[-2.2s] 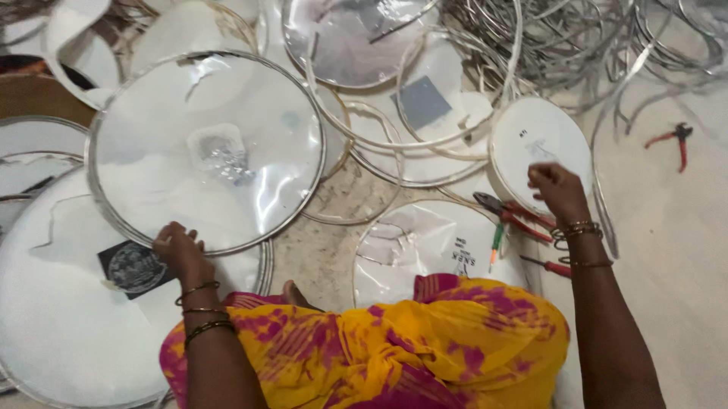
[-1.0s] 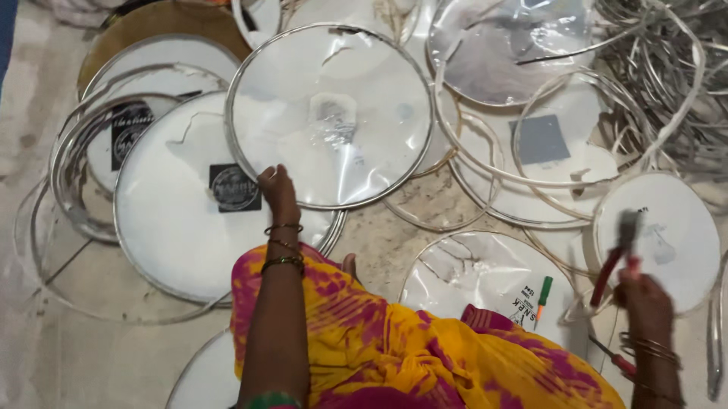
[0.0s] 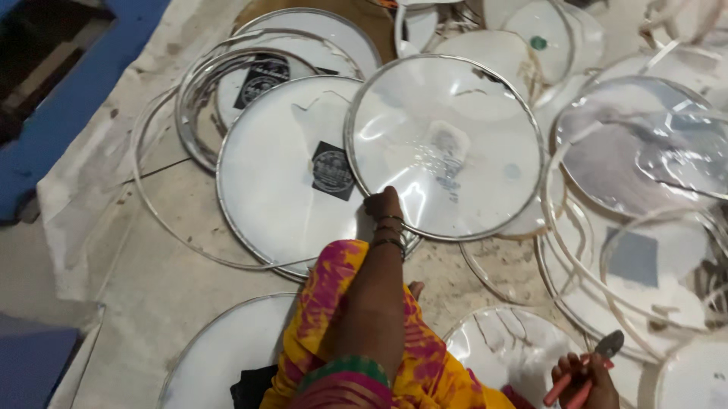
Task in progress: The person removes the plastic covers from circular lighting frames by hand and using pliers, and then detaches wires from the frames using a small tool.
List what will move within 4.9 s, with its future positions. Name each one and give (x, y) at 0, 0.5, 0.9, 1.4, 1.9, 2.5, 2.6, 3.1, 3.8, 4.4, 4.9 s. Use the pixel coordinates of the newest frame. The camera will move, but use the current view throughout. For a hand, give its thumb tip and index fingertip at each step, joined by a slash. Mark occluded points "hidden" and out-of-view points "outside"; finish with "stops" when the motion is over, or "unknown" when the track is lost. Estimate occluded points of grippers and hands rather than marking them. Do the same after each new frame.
large torn white drumhead with metal rim: (445, 148) (459, 138) (464, 124) (530, 196) (522, 200) (517, 190) (518, 191) (517, 173) (412, 96) (431, 104) (437, 99)
red-handled pliers: (589, 364) (581, 360) (592, 351) (665, 367) (702, 387) (695, 369) (697, 371) (700, 383) (611, 392) (607, 387) (601, 368)
left hand: (389, 194)/(380, 196) (390, 164)/(385, 169) (383, 152)/(387, 160) (362, 181)/(370, 184) (354, 184)/(365, 176) (349, 174)/(358, 161) (345, 175)/(357, 161) (310, 172)/(324, 156) (198, 132)/(212, 119) (205, 116)/(220, 112) (221, 117)/(235, 121)
right hand: (596, 342)/(583, 353) (585, 343)/(577, 342) (584, 340)/(580, 339) (654, 354)/(648, 350) (696, 378)/(681, 366) (674, 371)/(659, 349) (672, 378)/(661, 356) (671, 387)/(669, 359) outside/(586, 374) outside/(584, 375) (593, 390)/(594, 369)

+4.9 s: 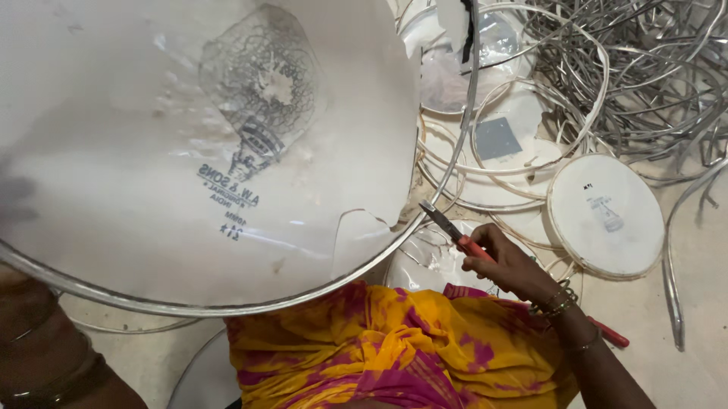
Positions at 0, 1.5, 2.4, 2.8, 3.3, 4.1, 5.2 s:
large torn white drumhead with metal rim: (216, 102) (296, 86) (323, 107) (371, 38) (424, 69) (492, 151) (435, 47)
red-handled pliers: (464, 242) (446, 232) (475, 203) (428, 224) (438, 237) (547, 223) (421, 239)
left hand: (1, 194)/(24, 193) (106, 88)/(99, 73) (146, 88)/(164, 98) (230, 23)/(226, 37) (329, 81)/(325, 58) (342, 206)/(357, 210) (349, 55)/(338, 23)
right hand: (467, 261)/(469, 247) (432, 258)/(428, 229) (456, 236)/(452, 213) (426, 245)/(432, 257) (431, 254)/(438, 263) (490, 248)/(489, 228) (421, 260)/(426, 269)

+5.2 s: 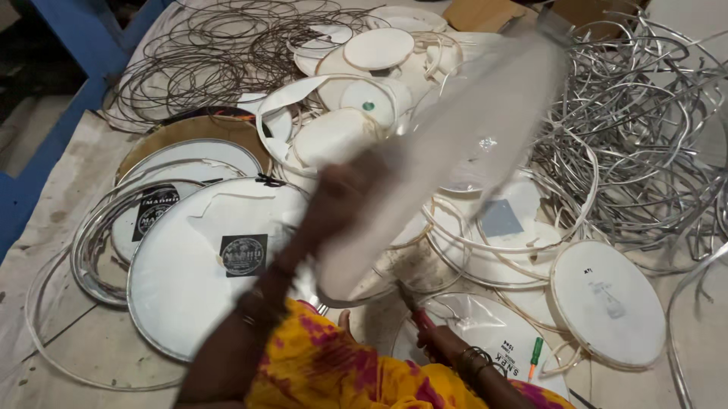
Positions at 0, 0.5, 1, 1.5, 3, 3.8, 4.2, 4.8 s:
large torn white drumhead with metal rim: (438, 159) (449, 184) (344, 200) (481, 264) (475, 169) (316, 176) (374, 223) (442, 259)
red-handled pliers: (419, 315) (431, 322) (468, 279) (531, 306) (430, 297) (444, 298) (459, 307) (492, 305)
left hand: (373, 159)/(367, 137) (385, 173)/(385, 141) (204, 220)/(210, 218) (349, 289)/(363, 295) (390, 177)/(398, 142) (178, 194)/(177, 182) (260, 234)/(264, 235) (311, 262)/(321, 261)
right hand: (418, 337)/(423, 346) (426, 336)/(431, 347) (458, 324)/(450, 290) (483, 328)/(490, 299) (426, 311)/(430, 326) (436, 326)/(436, 319) (442, 335)/(445, 323) (460, 325)/(458, 307)

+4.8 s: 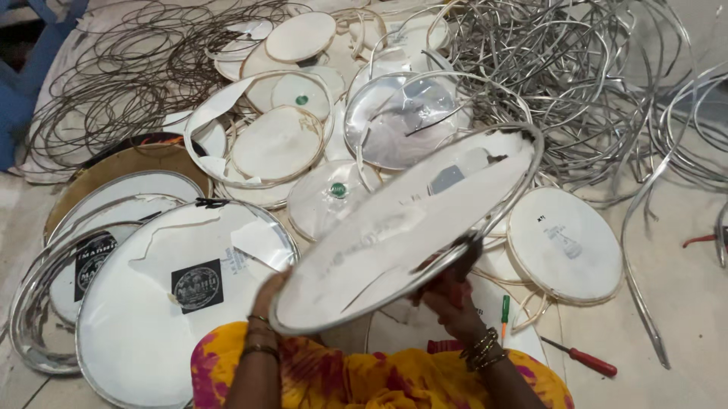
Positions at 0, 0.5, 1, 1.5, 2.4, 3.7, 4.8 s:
large torn white drumhead with metal rim: (407, 229) (192, 138) (500, 277) (247, 171) (464, 211) (229, 106) (311, 185)
red-handled pliers: (453, 270) (393, 278) (394, 285) (395, 291) (522, 244) (405, 258) (452, 262)
left hand: (274, 266)/(286, 261) (15, 143)/(33, 159) (491, 378)/(519, 319) (87, 153)/(66, 132) (326, 279)/(345, 285) (28, 159)/(20, 135) (147, 238)/(172, 231)
right hand: (426, 298)/(420, 280) (393, 298)/(394, 303) (401, 313)/(405, 320) (395, 311)/(405, 318) (470, 272)/(475, 240) (401, 278)/(411, 290) (437, 302)/(436, 286)

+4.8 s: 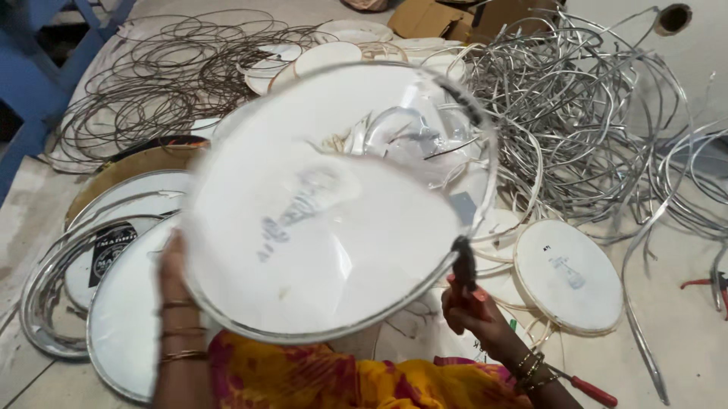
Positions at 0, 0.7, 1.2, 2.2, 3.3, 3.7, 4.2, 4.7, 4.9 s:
large torn white drumhead with metal rim: (336, 202) (494, 264) (277, 167) (323, 150) (411, 225) (270, 184) (434, 198) (388, 207) (413, 222)
red-handled pliers: (465, 278) (446, 283) (434, 285) (414, 307) (444, 245) (434, 306) (406, 307) (451, 231) (431, 237)
left hand: (184, 234)/(205, 231) (449, 341)/(454, 295) (120, 182)/(129, 174) (206, 181)/(190, 142) (314, 278)/(328, 279) (155, 195)/(150, 172) (303, 222)/(306, 206) (265, 260)/(274, 260) (314, 298)/(326, 298)
right hand: (450, 315)/(450, 299) (414, 319)/(427, 331) (430, 307)/(440, 319) (417, 331)/(428, 339) (432, 262)/(427, 254) (432, 326)/(441, 332) (406, 318)/(413, 331) (426, 278)/(426, 252) (409, 283)/(413, 263)

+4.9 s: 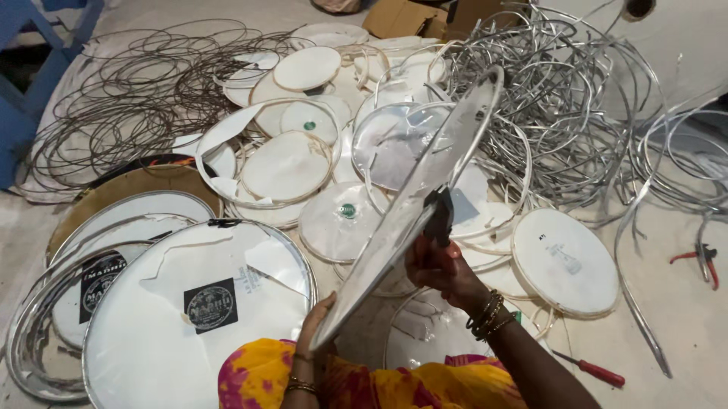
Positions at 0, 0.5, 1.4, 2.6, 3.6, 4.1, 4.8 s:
large torn white drumhead with metal rim: (409, 210) (274, 172) (319, 192) (415, 170) (375, 188) (394, 233) (348, 262)
red-handled pliers: (439, 229) (439, 302) (458, 248) (399, 286) (472, 212) (470, 285) (526, 222)
left hand: (315, 298)/(327, 296) (156, 193)/(156, 165) (171, 234)/(185, 226) (313, 249)/(308, 210) (318, 283)/(319, 288) (354, 239)/(339, 184) (370, 206)/(324, 206)
right hand: (420, 280)/(422, 258) (440, 322)/(449, 329) (460, 277)/(446, 267) (403, 300)/(414, 314) (493, 248)/(474, 227) (507, 299)/(504, 271) (566, 245)/(588, 200)

